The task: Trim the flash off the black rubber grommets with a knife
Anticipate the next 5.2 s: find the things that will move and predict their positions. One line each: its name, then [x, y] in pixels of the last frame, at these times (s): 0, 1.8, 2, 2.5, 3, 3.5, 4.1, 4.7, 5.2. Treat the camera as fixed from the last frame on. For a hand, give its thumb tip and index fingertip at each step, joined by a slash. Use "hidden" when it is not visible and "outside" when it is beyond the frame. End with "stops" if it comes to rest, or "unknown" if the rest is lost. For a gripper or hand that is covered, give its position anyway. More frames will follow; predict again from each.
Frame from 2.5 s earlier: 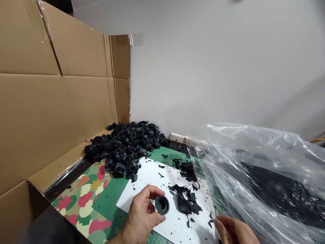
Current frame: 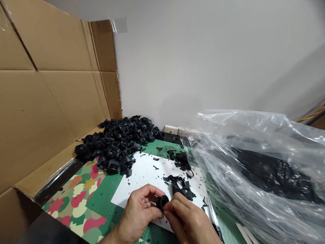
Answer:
round black rubber grommet: [163, 203] [159, 194] [159, 194] [158, 195] [159, 195] [158, 192] [154, 189] stops
left hand: [160, 217]/[164, 199] [158, 192]/[152, 193] [159, 193]/[152, 193] [162, 197]/[154, 198] [158, 189]/[151, 192] [160, 193]/[153, 198] [152, 183]/[147, 189] stops

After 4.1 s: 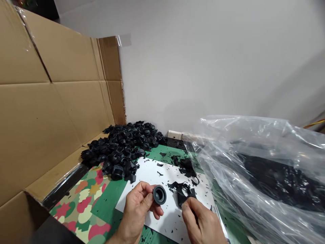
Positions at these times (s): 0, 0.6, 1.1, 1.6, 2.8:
right hand: [184, 200]/[191, 219] [177, 203]/[173, 208] [176, 204]/[174, 211] [169, 205]/[163, 208] [173, 201]/[168, 207]

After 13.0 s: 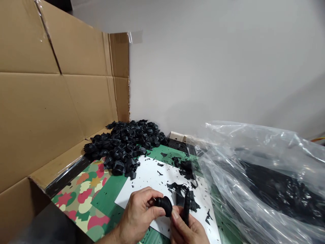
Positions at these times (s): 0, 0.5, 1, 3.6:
left hand: [163, 211]/[166, 201] [165, 213]/[166, 200] [167, 193]/[162, 203] [161, 197]/[167, 199]

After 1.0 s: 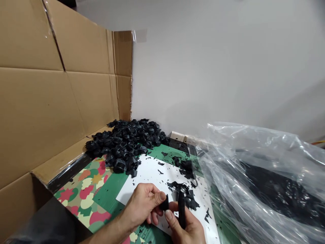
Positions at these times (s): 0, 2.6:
left hand: [168, 191]/[162, 200] [162, 194]/[167, 197]

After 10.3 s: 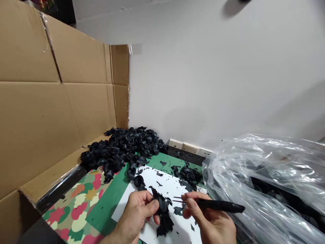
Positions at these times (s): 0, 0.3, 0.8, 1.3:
black-handled trimming tool: [211, 205] [205, 208] [200, 200] [207, 234]
black rubber grommet with ragged flash: [161, 205] [163, 207] [161, 203] [161, 199]
left hand: [163, 198]/[155, 209] [167, 202]/[159, 212] [163, 199]/[153, 206] [161, 195]/[157, 199]
right hand: [187, 196]/[186, 197] [179, 201]/[178, 202] [188, 197]/[189, 197] [211, 222]/[194, 205]

